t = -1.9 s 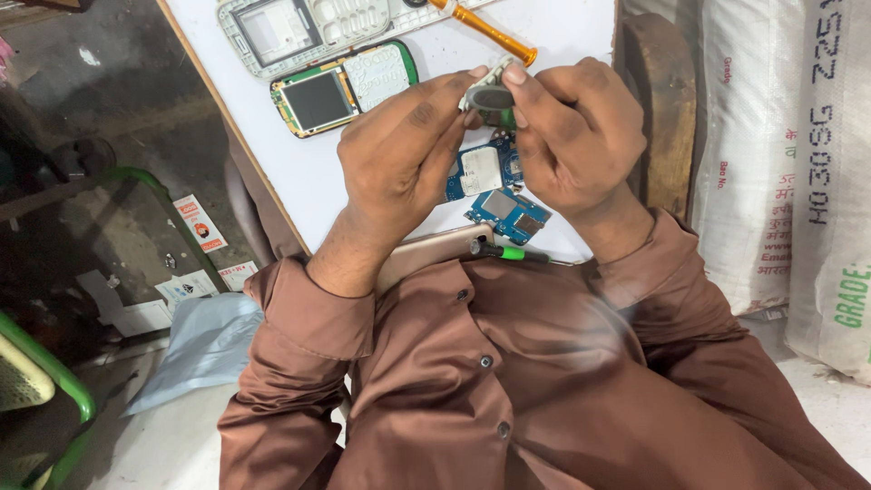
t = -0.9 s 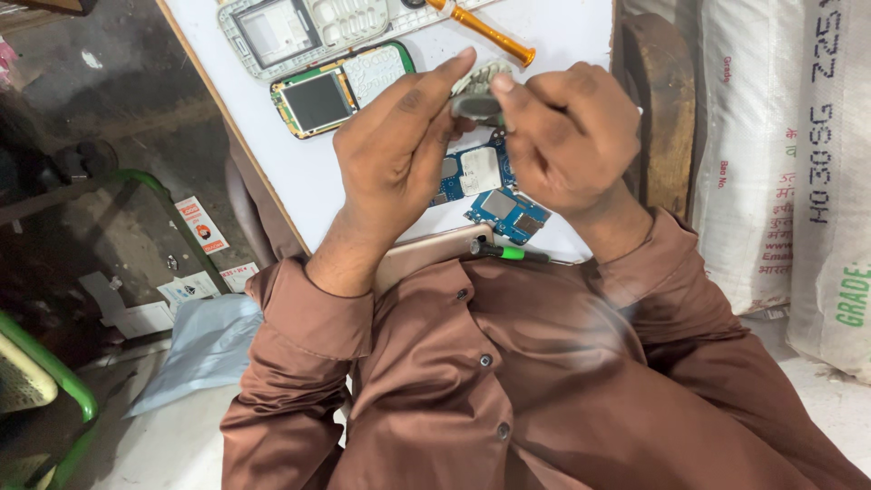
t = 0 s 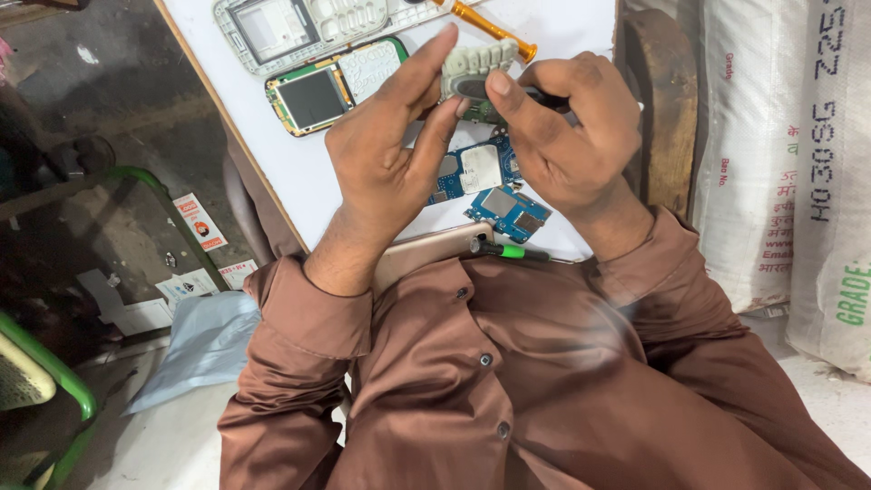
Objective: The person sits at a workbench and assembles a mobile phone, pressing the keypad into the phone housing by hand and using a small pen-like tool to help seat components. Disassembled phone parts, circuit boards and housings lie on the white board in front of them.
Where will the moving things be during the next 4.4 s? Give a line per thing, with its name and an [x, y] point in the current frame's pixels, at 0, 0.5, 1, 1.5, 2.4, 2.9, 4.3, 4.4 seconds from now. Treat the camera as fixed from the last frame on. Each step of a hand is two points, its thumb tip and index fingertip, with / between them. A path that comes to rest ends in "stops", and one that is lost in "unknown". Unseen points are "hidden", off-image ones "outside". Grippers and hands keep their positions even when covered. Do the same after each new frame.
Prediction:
pale grey rubber keypad: [478, 65] [493, 122] [478, 123] [489, 120] [474, 116] [499, 137] [532, 134] [523, 96]
dark pen-like brush tool: [531, 95] [553, 97] [574, 157] [535, 154] [536, 185] [573, 214] [578, 116] [572, 60]
left hand: [468, 97]/[443, 33] [483, 143]/[472, 111] [470, 148]/[456, 106] [428, 189]/[454, 106] [426, 111]/[423, 95] [468, 142]/[473, 109] [517, 166]/[517, 163] [506, 136]/[494, 152]
right hand: [510, 93]/[485, 78] [535, 94]/[523, 72] [543, 133]/[532, 132] [507, 144]/[490, 140] [514, 175]/[491, 179] [547, 204]/[545, 199] [560, 114]/[554, 94] [559, 50]/[554, 22]

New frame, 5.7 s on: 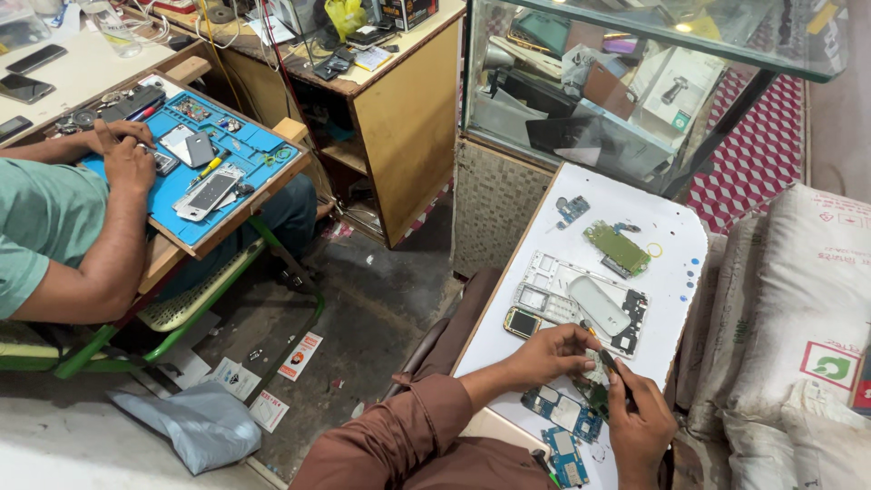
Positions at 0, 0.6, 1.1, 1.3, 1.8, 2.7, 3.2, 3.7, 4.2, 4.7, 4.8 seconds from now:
pale grey rubber keypad: [596, 366] [592, 370] [585, 360] [582, 355] [572, 336] [568, 332] [565, 343] [560, 349] [560, 338] stops
dark pen-like brush tool: [621, 381] [617, 384] [612, 378] [618, 375] [598, 359] [589, 360] [582, 365] [583, 368] [584, 361] stops
left hand: [593, 361]/[600, 347] [591, 366]/[598, 350] [582, 354]/[589, 342] [580, 352]/[591, 340] [568, 334]/[573, 324] [567, 336]/[561, 325] [558, 344]/[558, 338] [559, 349]/[554, 332] [556, 347]/[554, 329] [551, 335]/[555, 325] [553, 333]/[556, 324]
right hand: [614, 377]/[619, 361] [609, 379]/[612, 363] [606, 371]/[608, 357] [610, 370]/[619, 349] [589, 358]/[595, 336] [582, 355]/[587, 332] [577, 356]/[582, 334] [573, 354]/[577, 330] [570, 354]/[573, 332] [575, 353]/[575, 325] [581, 354]/[580, 325]

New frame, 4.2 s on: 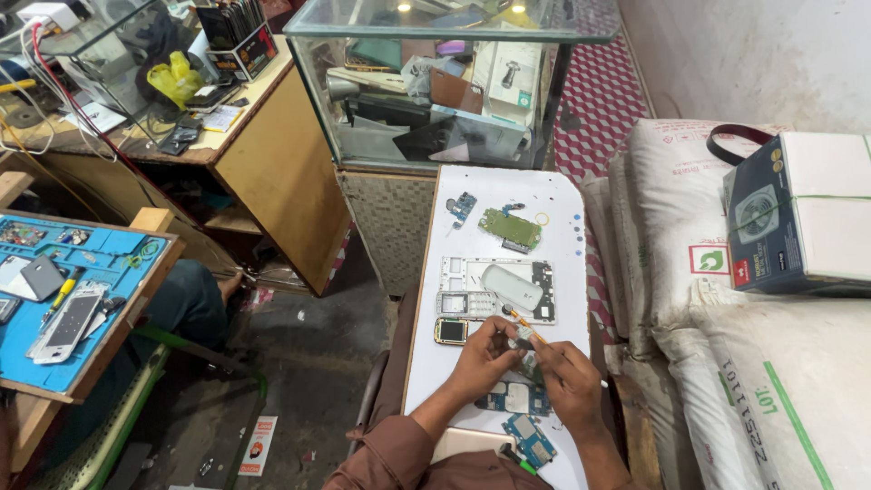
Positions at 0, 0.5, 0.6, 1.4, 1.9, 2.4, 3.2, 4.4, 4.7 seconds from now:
right hand: [536, 357]/[531, 335] [540, 353]/[530, 329] [545, 352]/[535, 326] [539, 351]/[535, 328] [540, 348]/[537, 328] [540, 345]/[538, 327] [538, 341]/[538, 322] [535, 341]/[536, 322] [548, 345]/[549, 327]

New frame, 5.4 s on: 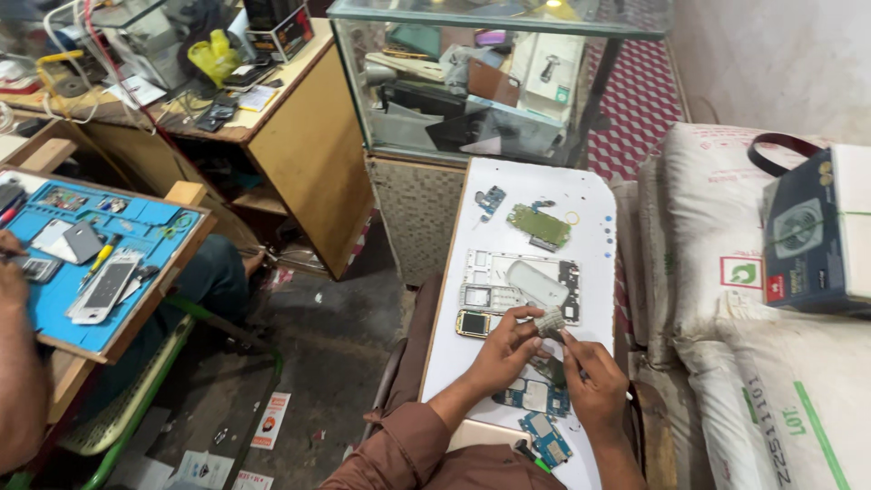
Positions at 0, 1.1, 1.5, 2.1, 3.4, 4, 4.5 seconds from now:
dark pen-like brush tool: [580, 359] [579, 352] [569, 358] [586, 362] [592, 351] stops
left hand: [539, 342]/[540, 313] [534, 347]/[537, 324] [536, 345]/[541, 323] [548, 347]/[557, 320] [553, 340]/[561, 312] stops
right hand: [567, 350]/[566, 330] [564, 349]/[565, 326] [559, 352]/[558, 329] [571, 352]/[572, 330] [577, 344]/[577, 326] [582, 344]/[582, 323] [582, 349]/[575, 325]

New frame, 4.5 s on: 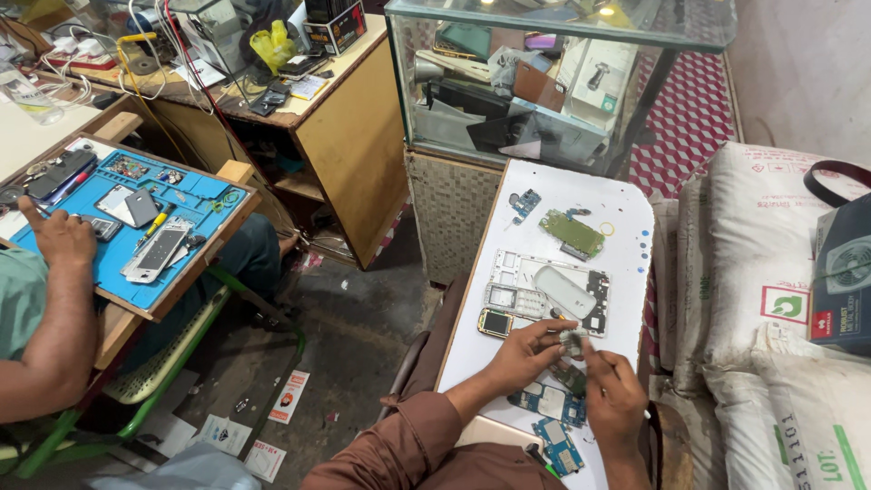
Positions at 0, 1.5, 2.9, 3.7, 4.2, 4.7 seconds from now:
left hand: [564, 350]/[577, 324] [563, 347]/[576, 322] [557, 345]/[571, 322] stops
right hand: [591, 365]/[585, 339] [586, 361]/[585, 338] stops

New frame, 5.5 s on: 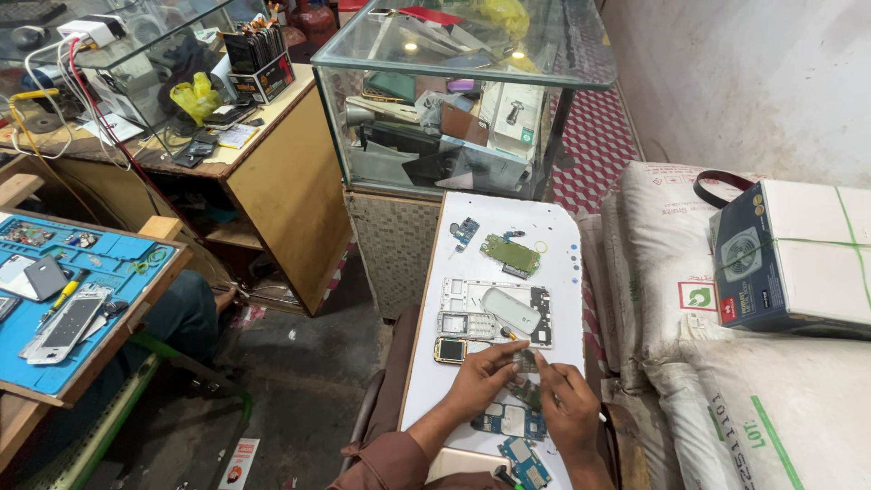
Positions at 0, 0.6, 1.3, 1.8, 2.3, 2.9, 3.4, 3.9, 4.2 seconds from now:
pale grey rubber keypad: [525, 361] [526, 360] [513, 343] [441, 331] [399, 341] [440, 324] [473, 321] [499, 348] [501, 343]
dark pen-like brush tool: [553, 384] [549, 383] [528, 357] [451, 339] [396, 332] [442, 337] [501, 329] [525, 365] [515, 354]
left hand: [518, 368]/[527, 342] [518, 366]/[527, 345] [504, 346]/[511, 337] [438, 336]/[440, 328] [395, 340]/[399, 327] [431, 332]/[443, 315] [462, 332]/[468, 312] [486, 356]/[493, 342] [487, 346]/[496, 335]
right hand: [538, 378]/[533, 354] [537, 379]/[532, 356] [521, 350]/[518, 327] [448, 320]/[444, 297] [390, 313]/[392, 293] [439, 333]/[434, 316] [497, 335]/[495, 316] [510, 364]/[509, 357] [506, 354]/[503, 344]

